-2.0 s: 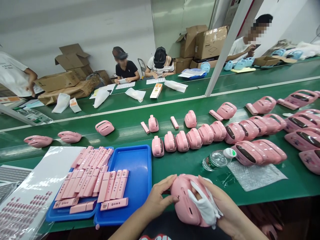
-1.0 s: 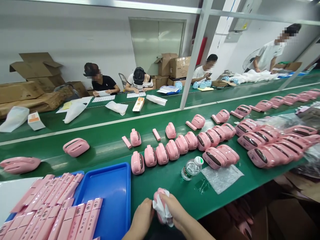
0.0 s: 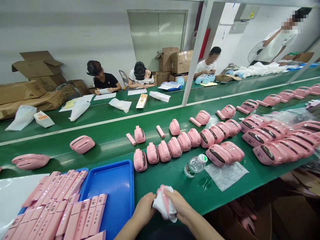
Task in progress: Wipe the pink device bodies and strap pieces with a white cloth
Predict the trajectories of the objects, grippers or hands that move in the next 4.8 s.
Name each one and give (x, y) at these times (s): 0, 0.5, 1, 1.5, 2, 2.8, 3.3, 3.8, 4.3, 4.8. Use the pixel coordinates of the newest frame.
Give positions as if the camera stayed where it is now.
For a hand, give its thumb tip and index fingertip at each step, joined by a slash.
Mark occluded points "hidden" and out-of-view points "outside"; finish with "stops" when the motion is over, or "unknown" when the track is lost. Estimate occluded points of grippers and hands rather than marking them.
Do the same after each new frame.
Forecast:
pink device body with handle: (166, 199) (166, 203) (166, 203) (166, 203) (166, 203) (167, 203) (167, 204) (167, 203) (167, 203) (178, 198)
white cloth: (165, 205) (180, 193) (175, 191) (171, 195) (170, 195) (171, 195) (187, 199) (173, 198) (173, 198) (193, 198)
left hand: (155, 206)/(158, 207) (156, 204)/(157, 208) (159, 202)/(157, 208) (156, 204)/(155, 209) (156, 206)/(159, 207) (153, 206)/(152, 209) (152, 209)/(153, 213) (147, 211)/(153, 209) (154, 209)/(153, 212) (149, 211)/(155, 209)
right hand: (163, 187)/(160, 194) (181, 181)/(182, 190) (174, 186)/(172, 190) (167, 198)/(169, 198) (167, 198)/(168, 198) (169, 195)/(170, 200) (185, 190)/(187, 199) (168, 203)/(170, 202) (170, 203)/(171, 205) (187, 190)/(186, 190)

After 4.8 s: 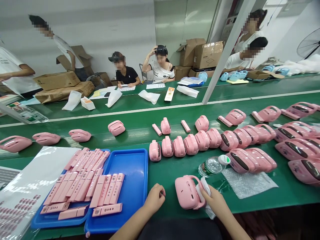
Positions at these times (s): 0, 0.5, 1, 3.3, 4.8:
pink device body with handle: (189, 192) (188, 192) (180, 196) (182, 200) (166, 191)
white cloth: (206, 195) (205, 194) (193, 190) (244, 166) (173, 184)
clear plastic bottle: (213, 166) (213, 166) (213, 166) (221, 179) (217, 175)
left hand: (160, 197)/(165, 196) (169, 196)/(167, 201) (167, 185)/(173, 179) (179, 213)/(185, 197) (171, 172)/(170, 171)
right hand: (200, 186)/(198, 187) (199, 186)/(197, 187) (197, 191)/(191, 188) (242, 155)/(243, 153) (178, 200)/(169, 184)

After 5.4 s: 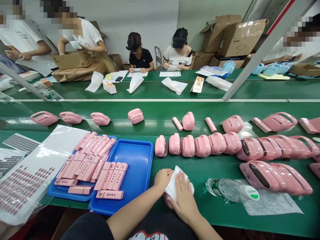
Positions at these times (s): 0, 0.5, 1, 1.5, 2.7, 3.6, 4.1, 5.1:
pink device body with handle: (170, 195) (173, 191) (175, 192) (173, 196) (208, 169) (215, 213) (223, 228) (214, 218)
white cloth: (177, 185) (182, 181) (184, 183) (181, 188) (228, 212) outside outside outside
left hand: (175, 171)/(174, 177) (176, 172)/(175, 179) (179, 173)/(177, 180) (179, 173)/(177, 178) (189, 135)/(193, 138) (187, 157)/(196, 152) (201, 182)/(198, 157) (201, 186)/(194, 158)
right hand: (169, 196)/(179, 176) (164, 200)/(174, 177) (162, 202)/(176, 178) (174, 202)/(182, 181) (189, 204)/(193, 211) (263, 229)/(264, 185) (232, 239)/(254, 179) (223, 232)/(252, 176)

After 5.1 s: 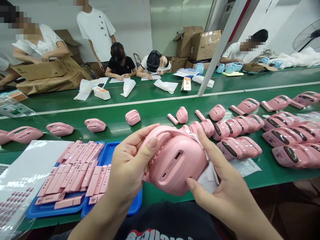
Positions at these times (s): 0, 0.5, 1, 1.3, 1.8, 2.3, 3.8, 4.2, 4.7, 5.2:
pink device body with handle: (176, 161) (176, 160) (176, 161) (177, 161) (176, 162) (172, 160) (148, 145) (161, 152) (156, 153) (153, 155)
white cloth: (208, 176) (208, 175) (209, 174) (209, 173) (208, 171) (204, 172) (194, 198) (188, 199) (207, 206) (199, 208)
left hand: (161, 136)/(161, 126) (160, 136)/(160, 127) (158, 135)/(161, 126) (160, 136)/(161, 126) (157, 134)/(161, 127) (155, 132)/(158, 128) (137, 127)/(137, 121) (152, 133)/(150, 126) (146, 133)/(145, 126) (145, 137)/(143, 130)
right hand: (188, 174)/(198, 132) (187, 173)/(197, 131) (188, 172)/(195, 131) (185, 173)/(195, 131) (183, 174)/(194, 132) (187, 170)/(192, 132) (191, 178)/(190, 188) (189, 177)/(174, 159) (183, 188)/(177, 164) (184, 191)/(184, 179)

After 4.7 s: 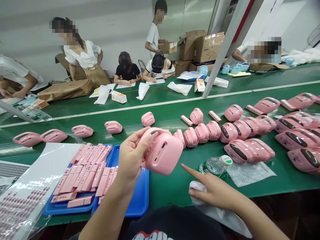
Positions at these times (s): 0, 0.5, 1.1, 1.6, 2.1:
pink device body with handle: (163, 152) (160, 155) (160, 154) (162, 158) (157, 150)
white cloth: (215, 208) (207, 212) (196, 170) (178, 147) (171, 161)
left hand: (153, 133)/(152, 127) (152, 137)/(150, 132) (151, 138)/(149, 132) (161, 137)/(163, 133) (154, 130)/(158, 130)
right hand: (190, 189)/(183, 165) (191, 194)/(191, 182) (204, 170)/(198, 164) (177, 175)/(167, 158) (171, 181)/(163, 162)

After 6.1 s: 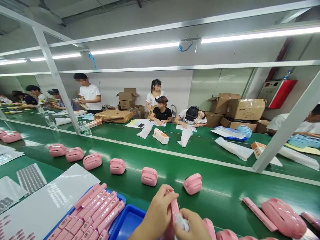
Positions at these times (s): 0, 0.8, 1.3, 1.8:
pink device body with handle: (173, 210) (208, 177) (197, 186) hidden
white cloth: (182, 224) (215, 187) (205, 199) (198, 203)
pink device body with handle: (193, 183) (194, 181) (191, 229) outside
left hand: (169, 204)/(179, 198) (189, 183)/(189, 183) unknown
right hand: (175, 226)/(179, 228) (209, 174)/(212, 180) (199, 185)/(202, 189) (199, 197)/(201, 202)

